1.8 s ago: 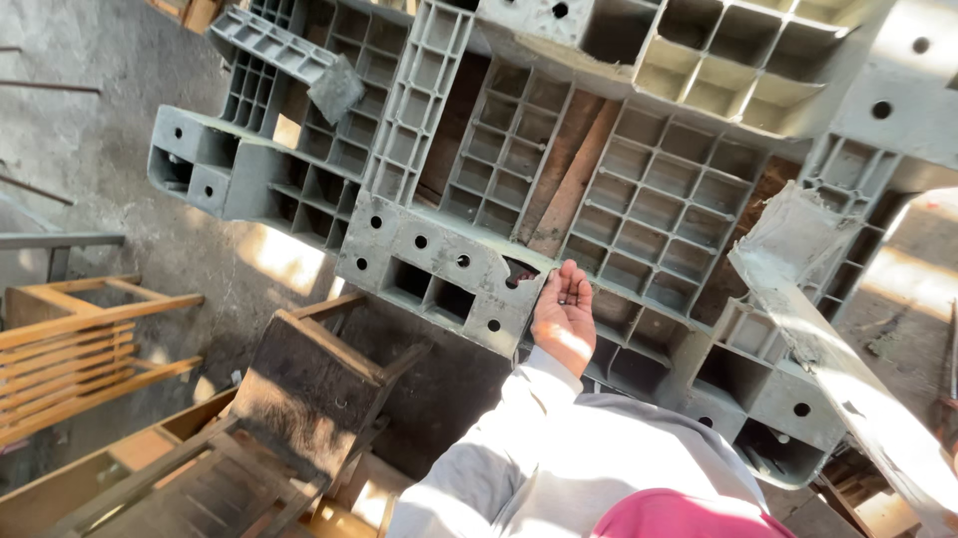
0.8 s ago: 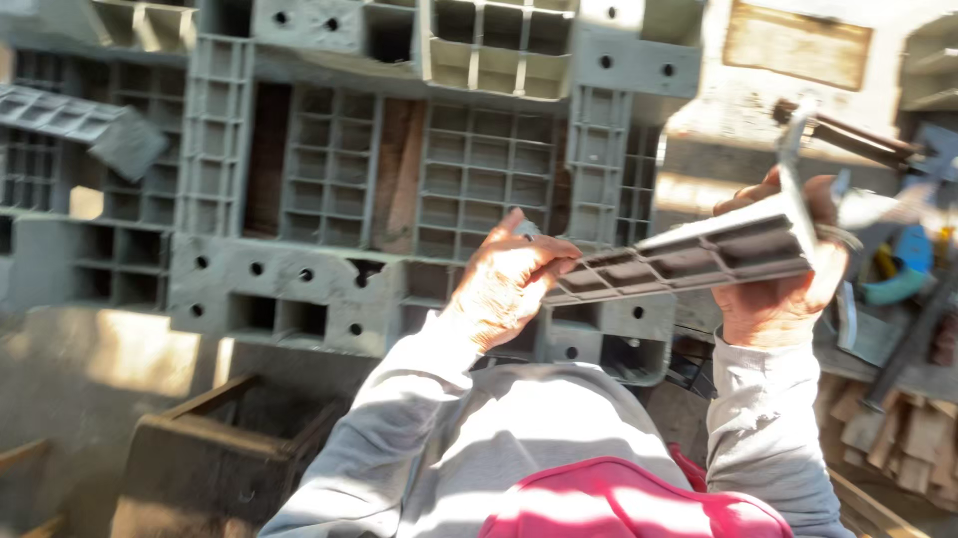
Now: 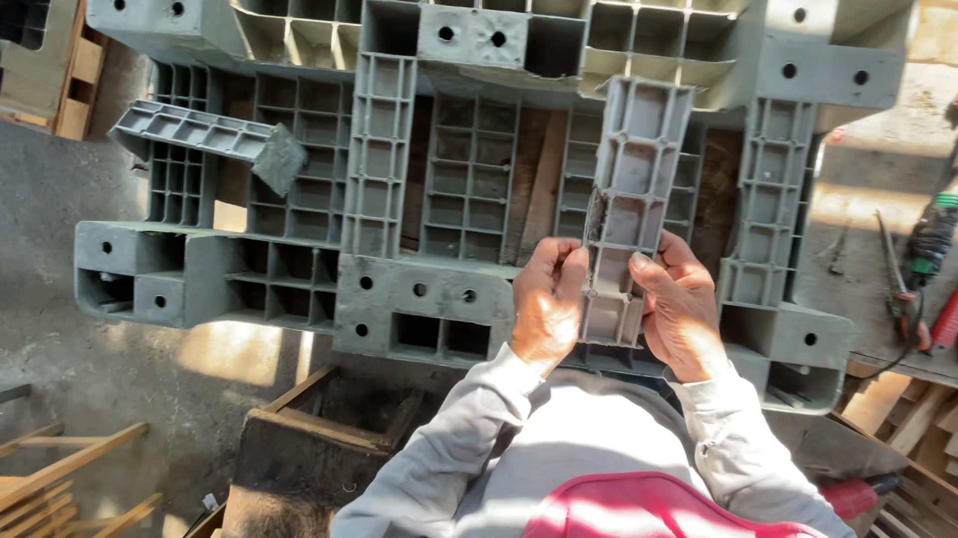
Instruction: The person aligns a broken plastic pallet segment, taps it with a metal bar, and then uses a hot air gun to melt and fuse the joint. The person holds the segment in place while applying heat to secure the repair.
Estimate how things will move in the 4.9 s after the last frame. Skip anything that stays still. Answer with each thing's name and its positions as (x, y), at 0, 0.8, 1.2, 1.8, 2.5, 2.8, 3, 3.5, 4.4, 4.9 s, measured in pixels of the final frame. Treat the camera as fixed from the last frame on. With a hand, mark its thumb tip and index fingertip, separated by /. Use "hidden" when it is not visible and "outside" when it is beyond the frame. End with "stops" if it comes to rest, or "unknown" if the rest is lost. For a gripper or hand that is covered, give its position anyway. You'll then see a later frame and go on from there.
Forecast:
light gray ribbed plastic pallet segment: (633, 209) (528, 168) (536, 156) (537, 156) (540, 161) (540, 160) (540, 160) (543, 167) (540, 162) (538, 161)
left hand: (581, 252)/(581, 248) (488, 315)/(474, 245) (490, 274)/(489, 260) (488, 277)/(483, 262) (492, 272)/(489, 259) (491, 272)/(486, 262) (490, 272)/(486, 262) (494, 271)/(490, 268) (494, 277)/(488, 273) (490, 267)/(492, 270)
right hand: (642, 258)/(634, 227) (543, 191)/(540, 170) (551, 177)/(544, 159) (567, 274)/(556, 241) (545, 276)/(547, 266) (548, 275)/(551, 268) (545, 277)/(543, 266) (553, 279)/(539, 266) (557, 287)/(550, 271) (551, 288)/(548, 263)

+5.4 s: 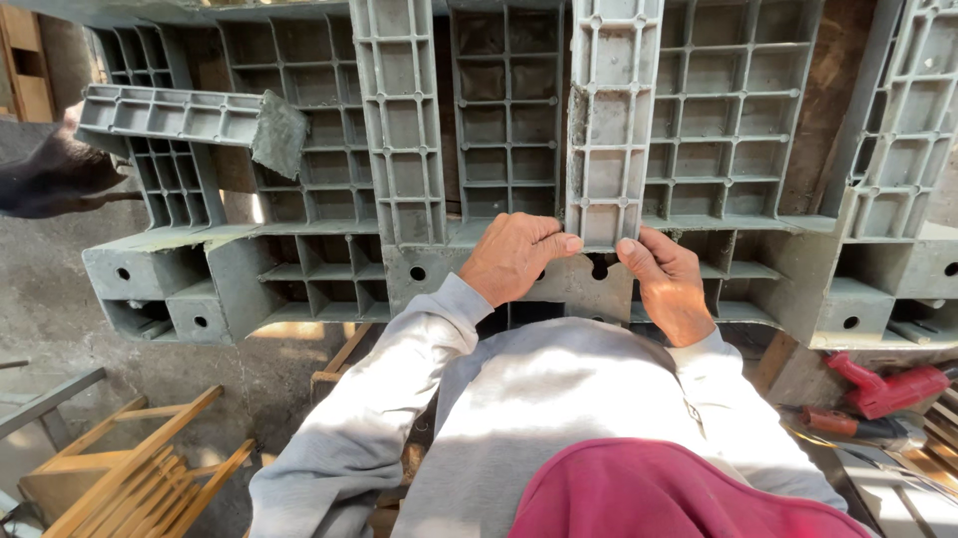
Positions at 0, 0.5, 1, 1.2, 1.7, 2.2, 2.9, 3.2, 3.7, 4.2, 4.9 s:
light gray ribbed plastic pallet segment: (611, 117) (615, 121) (610, 110) (606, 120) (611, 112) (625, 105) (633, 103) (608, 132) (589, 80) stops
left hand: (578, 238)/(546, 259) (580, 241)/(543, 260) (563, 17)/(550, 22) outside/(561, 29) outside outside outside outside/(608, 6) (865, 158)/(904, 97) outside (856, 9)/outside
right hand: (625, 246)/(611, 232) (620, 241)/(609, 227) (704, 95)/(708, 58) outside outside outside outside outside (942, 248)/(935, 232) outside outside

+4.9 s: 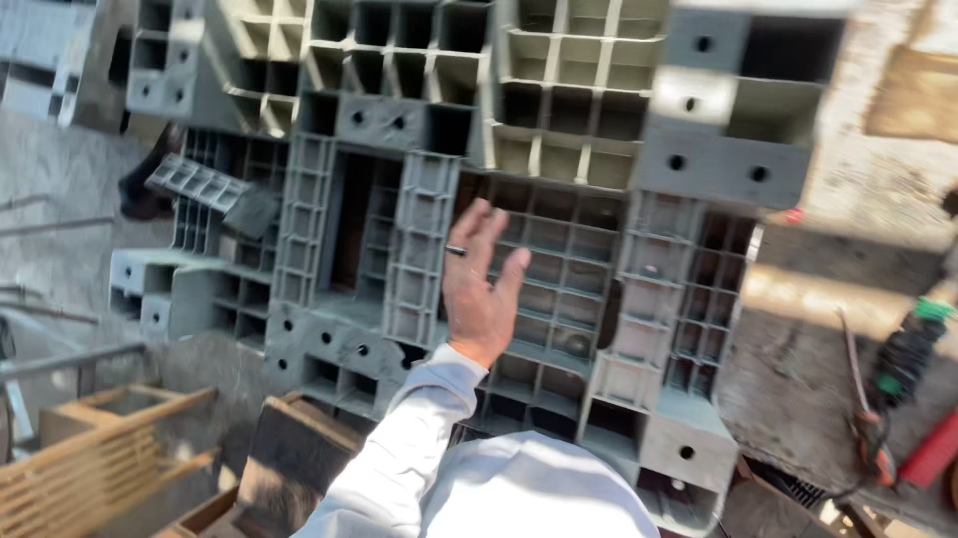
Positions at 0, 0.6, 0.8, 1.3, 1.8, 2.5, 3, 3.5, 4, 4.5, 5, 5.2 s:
light gray ribbed plastic pallet segment: (419, 247) (432, 281) (440, 279) (448, 271) (445, 277) (421, 276) (433, 275) (426, 274) stops
long flat metal bar: (627, 389) (288, 247) (271, 229) (327, 227) (320, 228) (244, 299) (232, 294) (241, 278) (249, 285) (259, 290) (252, 278) (294, 290)
left hand: (525, 254)/(499, 212) (403, 243)/(417, 228) (409, 242)/(418, 226) (411, 233)/(426, 222) (412, 240)/(425, 224) (382, 218)/(398, 209) (399, 203)/(411, 201) (393, 202)/(405, 200) (386, 203)/(398, 198) (385, 202)/(397, 200) stops
right hand: (810, 421)/(848, 404) (483, 335)/(494, 307) (478, 321)/(488, 297) (512, 318)/(523, 302) (512, 316)/(520, 296) (450, 389)/(446, 382) (416, 391)/(404, 391) (429, 384)/(418, 384) (427, 390)/(414, 390) (409, 396)/(397, 398) (418, 389)/(408, 391) (421, 402)/(413, 409)

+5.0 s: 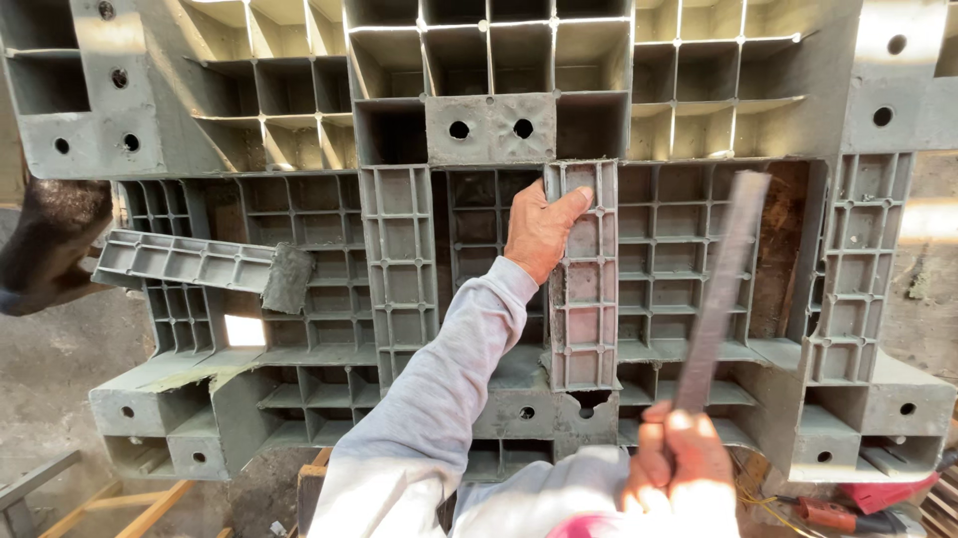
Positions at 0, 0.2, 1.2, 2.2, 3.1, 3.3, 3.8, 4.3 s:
light gray ribbed plastic pallet segment: (582, 276) (582, 275) (596, 272) (588, 255) (579, 248) (586, 243) (585, 245) (594, 249)
long flat metal bar: (711, 321) (667, 324) (680, 417) (666, 445) (661, 409) (670, 403) (663, 420) (689, 425)
left hand: (584, 190)/(588, 189) (585, 191)/(584, 198) (584, 341)/(575, 336) (569, 302)/(558, 308) (562, 294)/(557, 293) (564, 296)/(561, 295) (582, 276)/(560, 280) (588, 285)/(568, 281)
right hand: (672, 416)/(646, 418) (648, 427)/(626, 434) (715, 494)/(702, 474) (696, 508)/(693, 483) (683, 470)/(697, 469) (700, 481)/(700, 466) (705, 484)/(709, 468) (723, 500)/(716, 484)

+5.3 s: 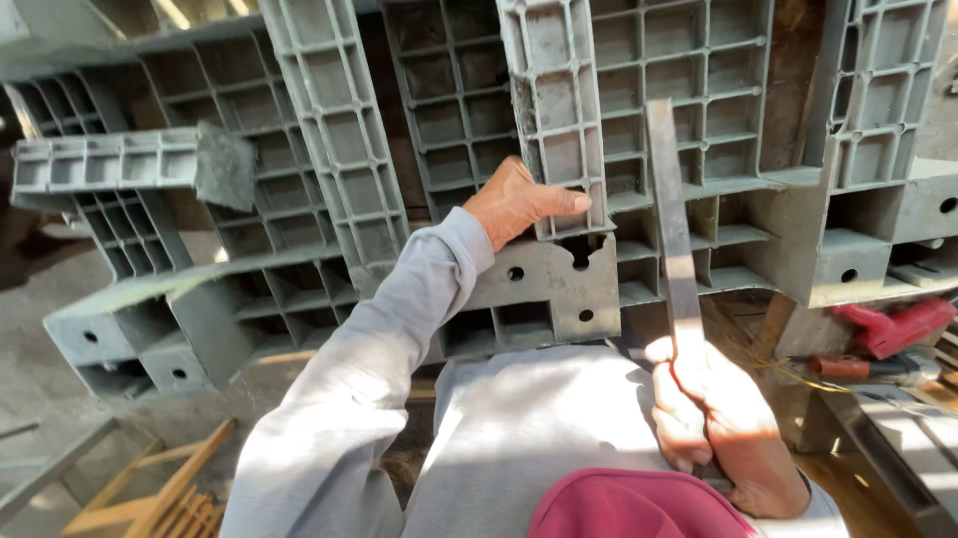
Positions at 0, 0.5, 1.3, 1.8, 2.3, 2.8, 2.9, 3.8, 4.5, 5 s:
light gray ribbed plastic pallet segment: (557, 105) (549, 102) (542, 95) (539, 92) (548, 98) (553, 93) (555, 96) (545, 81) (547, 93) (544, 91)
long flat metal bar: (681, 284) (693, 277) (620, 290) (656, 271) (626, 303) (700, 269) (697, 271) (581, 331) (534, 304) (522, 296)
left hand: (581, 200)/(572, 193) (576, 194)/(565, 197) (570, 193)/(519, 211) (568, 188)/(525, 208) (576, 188)/(541, 209) (541, 207)/(534, 220) (537, 206)/(529, 226) (523, 127)/(528, 149) (550, 142)/(533, 158) (548, 143)/(525, 159)
right hand: (684, 356)/(654, 352) (681, 345)/(652, 339) (626, 349)/(597, 360) (651, 344)/(621, 356) (632, 362)/(602, 365) (675, 361)/(659, 357) (673, 364)/(658, 358) (626, 421)/(632, 348) (590, 376)/(556, 313) (578, 365)/(544, 299)

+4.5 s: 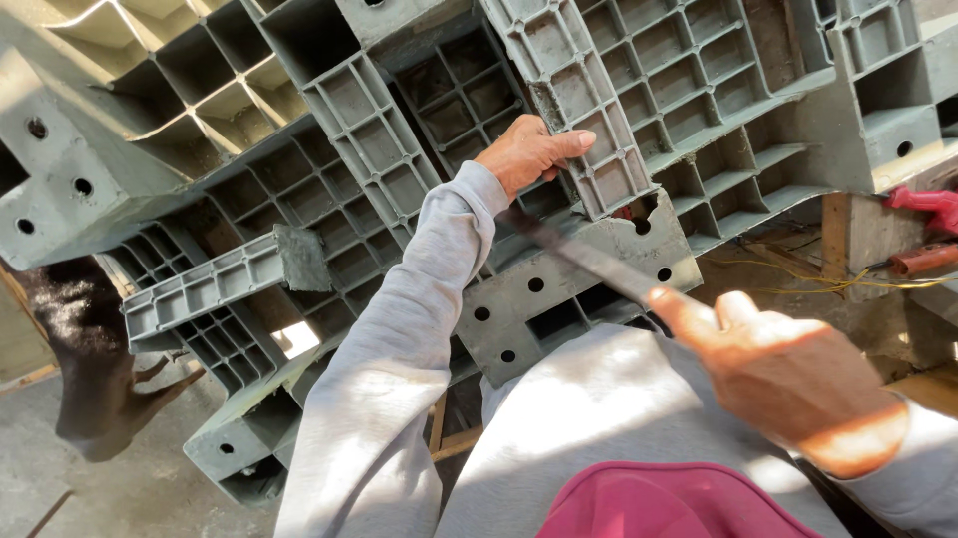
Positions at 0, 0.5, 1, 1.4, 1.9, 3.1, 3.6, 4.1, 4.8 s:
light gray ribbed plastic pallet segment: (573, 97) (572, 96) (570, 94) (578, 86) (582, 89) (605, 80) (608, 81) (610, 75) (601, 76)
long flat metal bar: (636, 287) (628, 281) (638, 271) (706, 293) (771, 170) (686, 153) (689, 151) (698, 132) (691, 139)
left hand: (591, 139)/(572, 160) (590, 140)/(566, 163) (586, 140)/(568, 158) (558, 125)/(561, 145) (615, 216)/(592, 219) (614, 191)/(600, 194) (584, 182)/(554, 173) (624, 128)/(583, 148) (611, 136)/(578, 150)
right hand: (718, 338)/(661, 289) (708, 329)/(653, 277) (709, 316)/(668, 265) (791, 363)/(771, 321) (820, 213)/(799, 219) (690, 160)/(697, 144) (702, 149)/(710, 142) (697, 117)/(721, 132) (674, 121)/(726, 129)

